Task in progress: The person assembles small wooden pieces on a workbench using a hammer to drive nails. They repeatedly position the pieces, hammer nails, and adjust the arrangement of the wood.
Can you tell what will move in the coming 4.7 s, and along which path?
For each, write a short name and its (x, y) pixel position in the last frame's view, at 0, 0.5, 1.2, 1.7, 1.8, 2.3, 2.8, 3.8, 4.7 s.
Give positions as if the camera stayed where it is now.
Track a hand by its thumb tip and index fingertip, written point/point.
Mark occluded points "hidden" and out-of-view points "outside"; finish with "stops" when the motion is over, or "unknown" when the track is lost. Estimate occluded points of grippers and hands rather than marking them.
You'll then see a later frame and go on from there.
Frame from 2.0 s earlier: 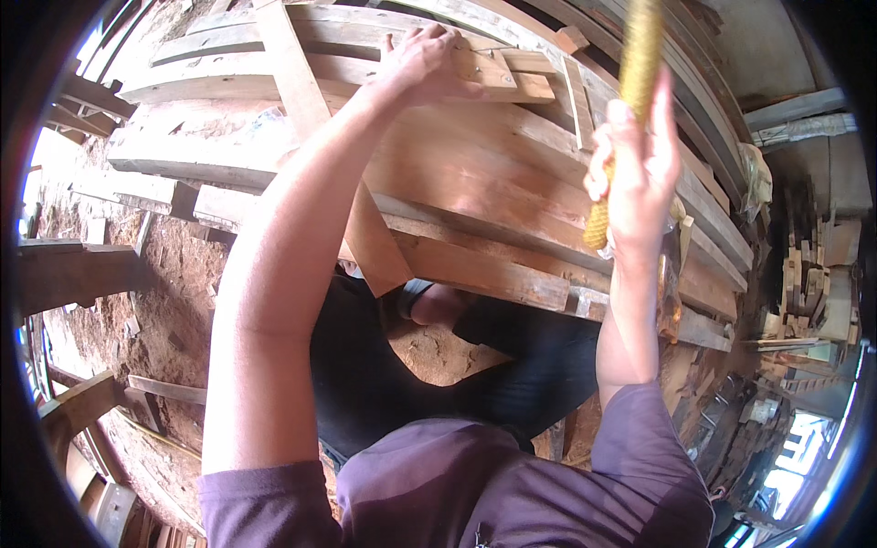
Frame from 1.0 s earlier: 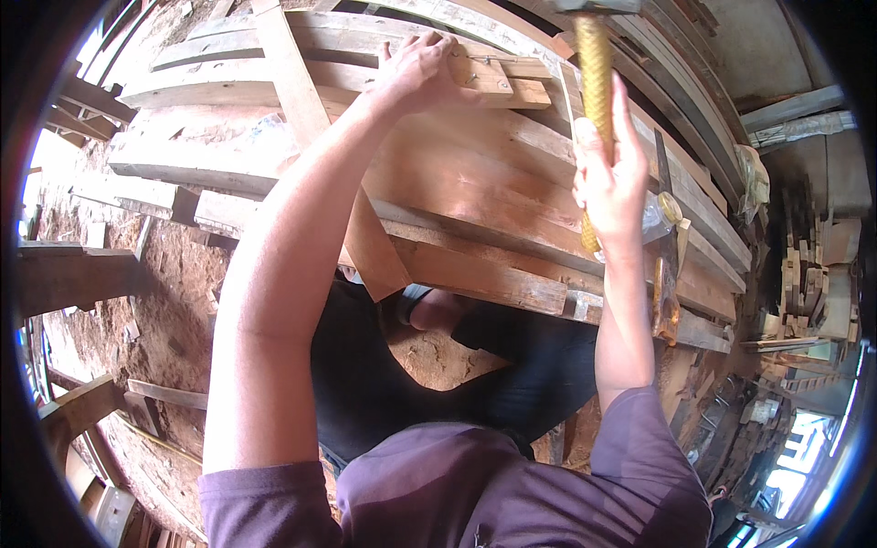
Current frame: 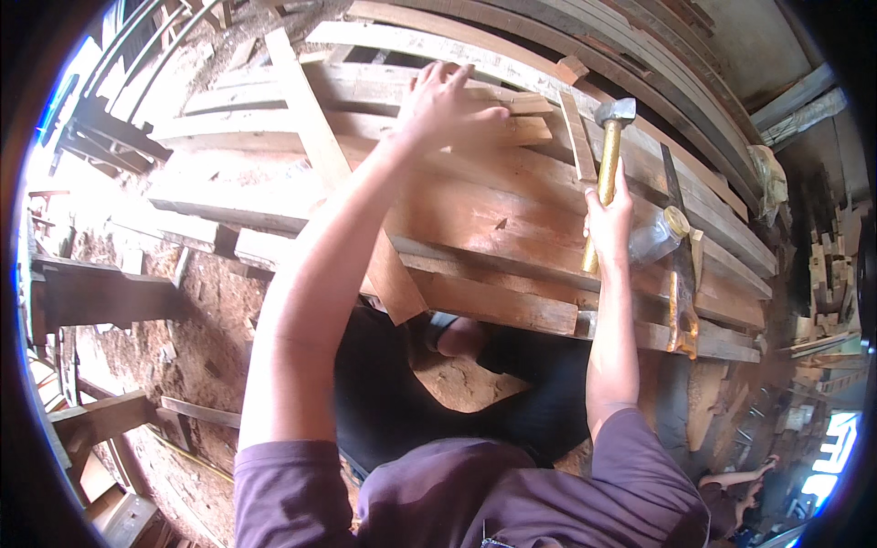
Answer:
hammer with gold handle: (607, 171) (590, 184) (590, 184) (586, 184) (586, 184) (595, 185) (607, 165) stops
assembly of small wooden pieces: (493, 118) (495, 116) (487, 117) (481, 115) (482, 115) (491, 116) (480, 119) (474, 130) (473, 125)
left hand: (506, 119)/(466, 61) (481, 108)/(480, 104) (449, 87)/(451, 81) (473, 122)/(469, 96) (472, 117)/(470, 92) (487, 121)/(474, 94) (441, 56)/(441, 62) (483, 83)/(471, 79) (461, 150)/(466, 94)
right hand: (589, 190)/(621, 159) (576, 199)/(603, 171) (575, 198)/(602, 172) (573, 200)/(600, 169) (572, 201)/(598, 171) (586, 200)/(607, 172) (542, 84)/(545, 55) (480, 56)/(464, 41) (493, 112)/(500, 115)

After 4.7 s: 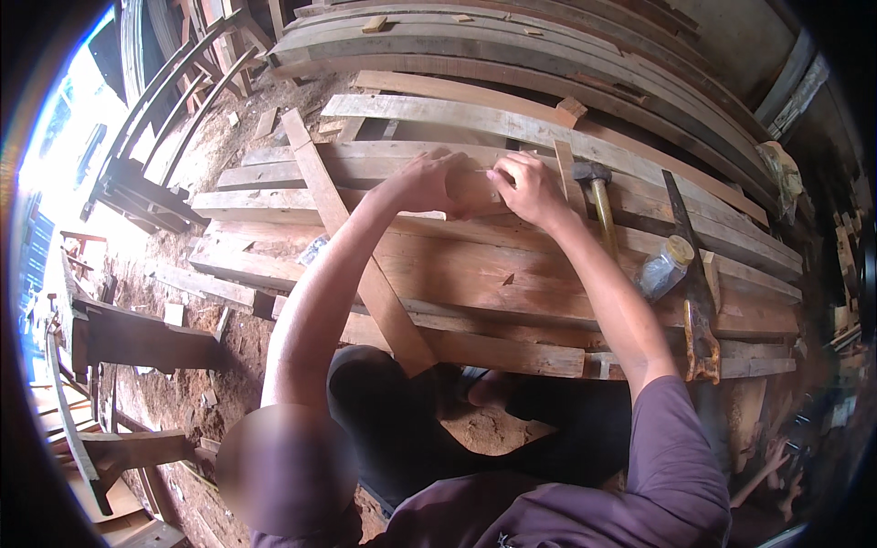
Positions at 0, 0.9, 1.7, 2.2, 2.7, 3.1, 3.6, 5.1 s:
hammer with gold handle: (603, 212) (603, 212) (603, 212) (606, 228) (612, 214) (555, 241) (515, 226) (562, 199)
left hand: (465, 214)/(465, 159) (462, 217)/(452, 150) (463, 219)/(458, 142) (469, 216)/(451, 162) (474, 216)/(454, 160) (475, 214)/(456, 160) (474, 214)/(442, 162) (471, 212)/(442, 162)
right hand: (489, 174)/(497, 175) (506, 177)/(500, 152) (509, 166)/(506, 165) (591, 223)/(610, 188) (614, 239)/(612, 224) (551, 260)/(549, 244) (521, 256)/(531, 200) (569, 228)/(593, 168)

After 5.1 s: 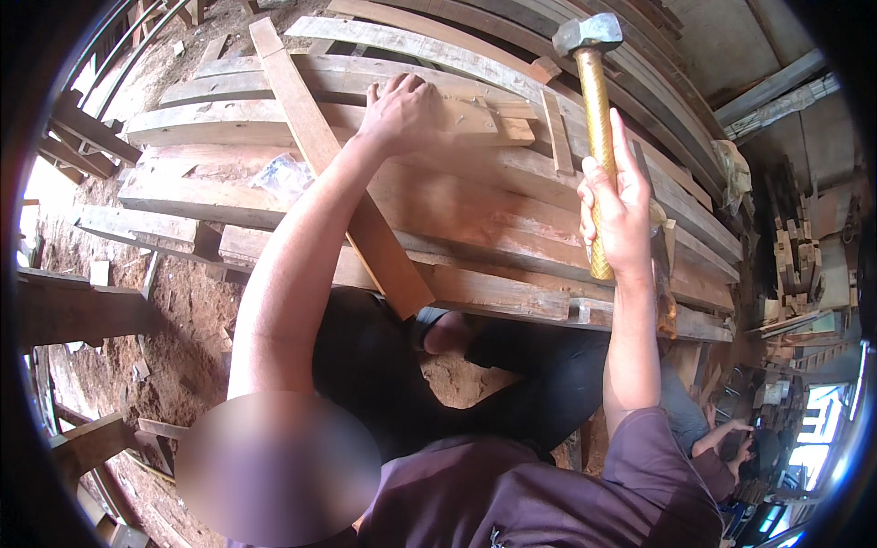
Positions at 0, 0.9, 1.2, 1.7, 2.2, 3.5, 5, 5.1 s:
hammer with gold handle: (599, 137) (553, 130) (541, 127) (560, 128) (521, 141) (543, 123) (612, 126) (612, 127)
right hand: (589, 168)/(612, 119) (538, 165)/(557, 113) (534, 160)/(549, 110) (540, 155)/(557, 105) (519, 167)/(523, 121) (542, 147)/(545, 101) (591, 149)/(600, 99) (592, 153)/(604, 102)

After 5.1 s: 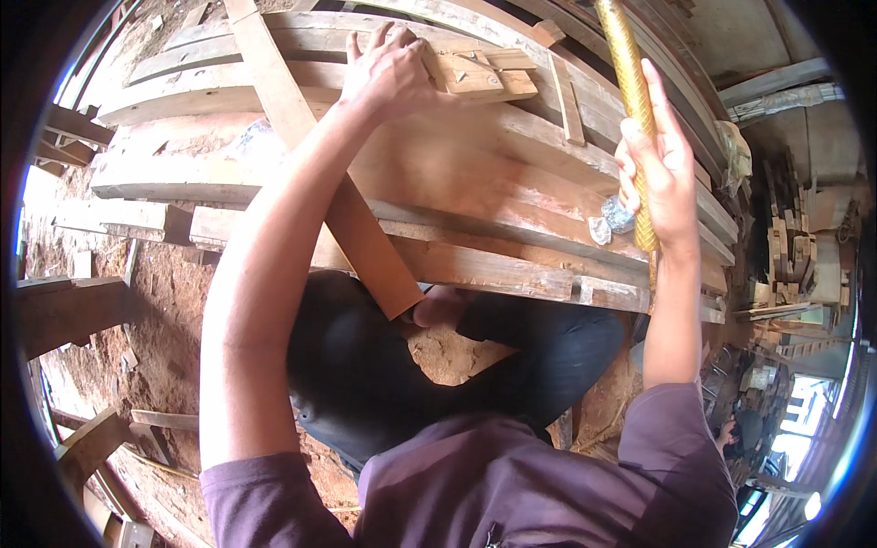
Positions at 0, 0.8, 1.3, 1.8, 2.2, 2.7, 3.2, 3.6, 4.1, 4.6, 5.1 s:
hammer with gold handle: (633, 96) (552, 113) (591, 125) (574, 137) (573, 135) (574, 136) (573, 133) (574, 131) (607, 121) stops
assembly of small wooden pieces: (476, 75) (467, 69) (483, 70) (478, 65) (472, 72) (477, 70) (468, 73) (483, 66) (589, 47) (686, 93) (697, 199)
left hand: (453, 101)/(414, 45) (446, 96)/(419, 37) (464, 105)/(454, 20) (463, 86)/(449, 17) (440, 100)/(446, 32) (454, 94)/(446, 23) (432, 112)/(449, 34) (464, 100)/(458, 41) (573, 67)/(545, 65) (634, 197)/outside (596, 209)/outside
right hand: (614, 123)/(628, 68) (550, 148)/(553, 95) (581, 156)/(609, 121) (577, 163)/(593, 146) (577, 161)/(591, 146) (580, 164)/(589, 150) (577, 165)/(588, 150) (583, 158)/(601, 143) (615, 151)/(623, 110) (691, 113)/(679, 64) (717, 182)/(694, 70)

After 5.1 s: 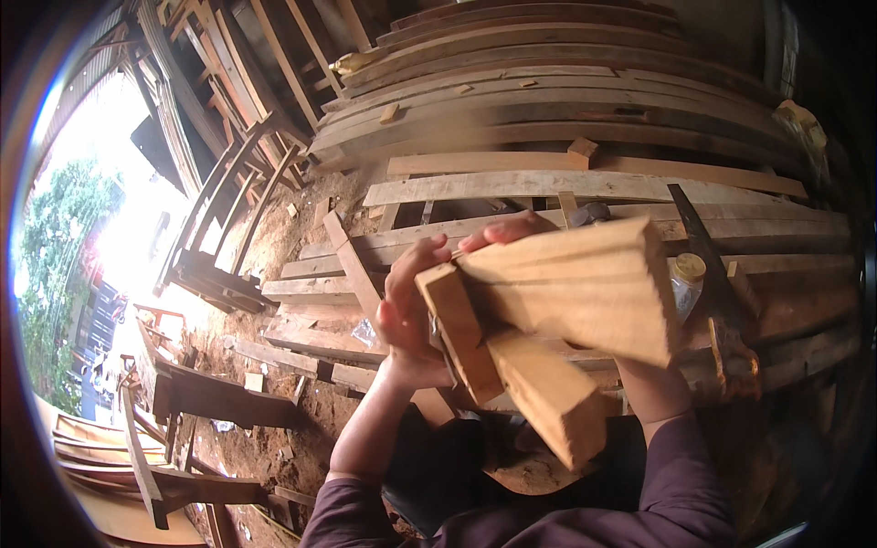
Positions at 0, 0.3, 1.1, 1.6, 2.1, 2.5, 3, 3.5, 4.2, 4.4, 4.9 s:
assembly of small wooden pieces: (548, 315) (542, 360) (546, 332) (501, 213) (502, 258) (493, 261) (496, 248) (494, 254) (497, 264) stops
left hand: (478, 354)/(362, 278) (381, 343)/(395, 276) (489, 381)/(385, 280) (488, 272)/(433, 191) (500, 282)/(469, 220) (506, 276)/(470, 216) (508, 253)/(492, 235) (505, 258)/(499, 248) (506, 272)/(491, 252) stops
right hand: (534, 299)/(481, 228) (517, 346)/(467, 260) (510, 323)/(477, 255) (578, 180)/(531, 170) (517, 242)/(527, 204) (496, 258)/(513, 246) (512, 240)/(506, 221) (499, 238)/(499, 217) (495, 246)/(511, 246) (495, 247)/(517, 248) (481, 241)/(497, 238)

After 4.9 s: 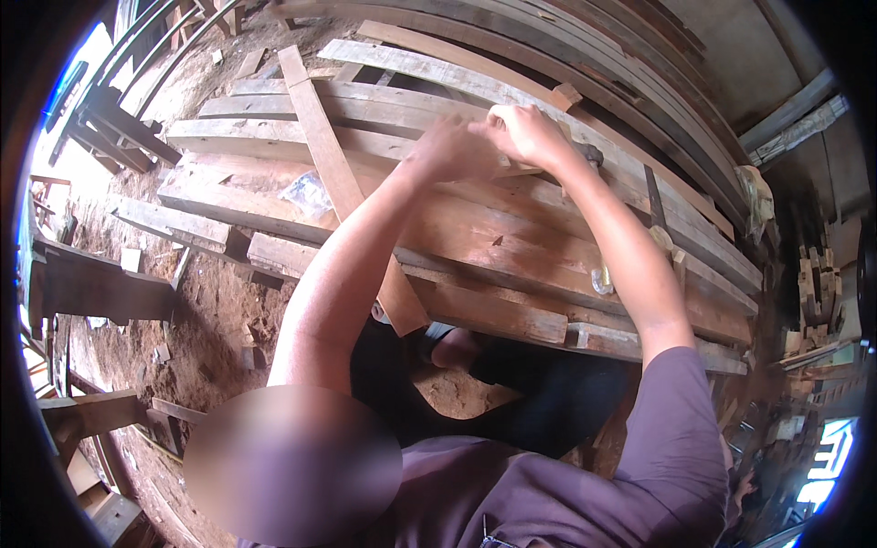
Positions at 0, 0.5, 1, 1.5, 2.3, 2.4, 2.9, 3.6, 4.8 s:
assembly of small wooden pieces: (502, 156) (483, 152) (487, 152) stops
small wooden block: hidden hidden hidden (433, 125) (430, 130) (429, 125) (412, 116) (418, 99) (419, 92)
nail: hidden hidden (481, 120) (532, 129) (489, 148) (489, 149) (480, 149) stops
left hand: (488, 168)/(478, 149) (482, 181)/(465, 121) (471, 176)/(463, 124) (463, 129)/(449, 111) (453, 129)/(449, 127) (449, 125)/(446, 125) (431, 120)/(425, 112) (424, 115)/(408, 111) (430, 113)/(411, 106)
right hand: (480, 130)/(493, 134) (488, 137)/(485, 128) (484, 112)/(484, 103) (537, 128)/(538, 120) (498, 144)/(497, 136) (500, 144)/(499, 137) (496, 145)/(494, 140) (496, 143)/(491, 140) (494, 139)/(485, 138)

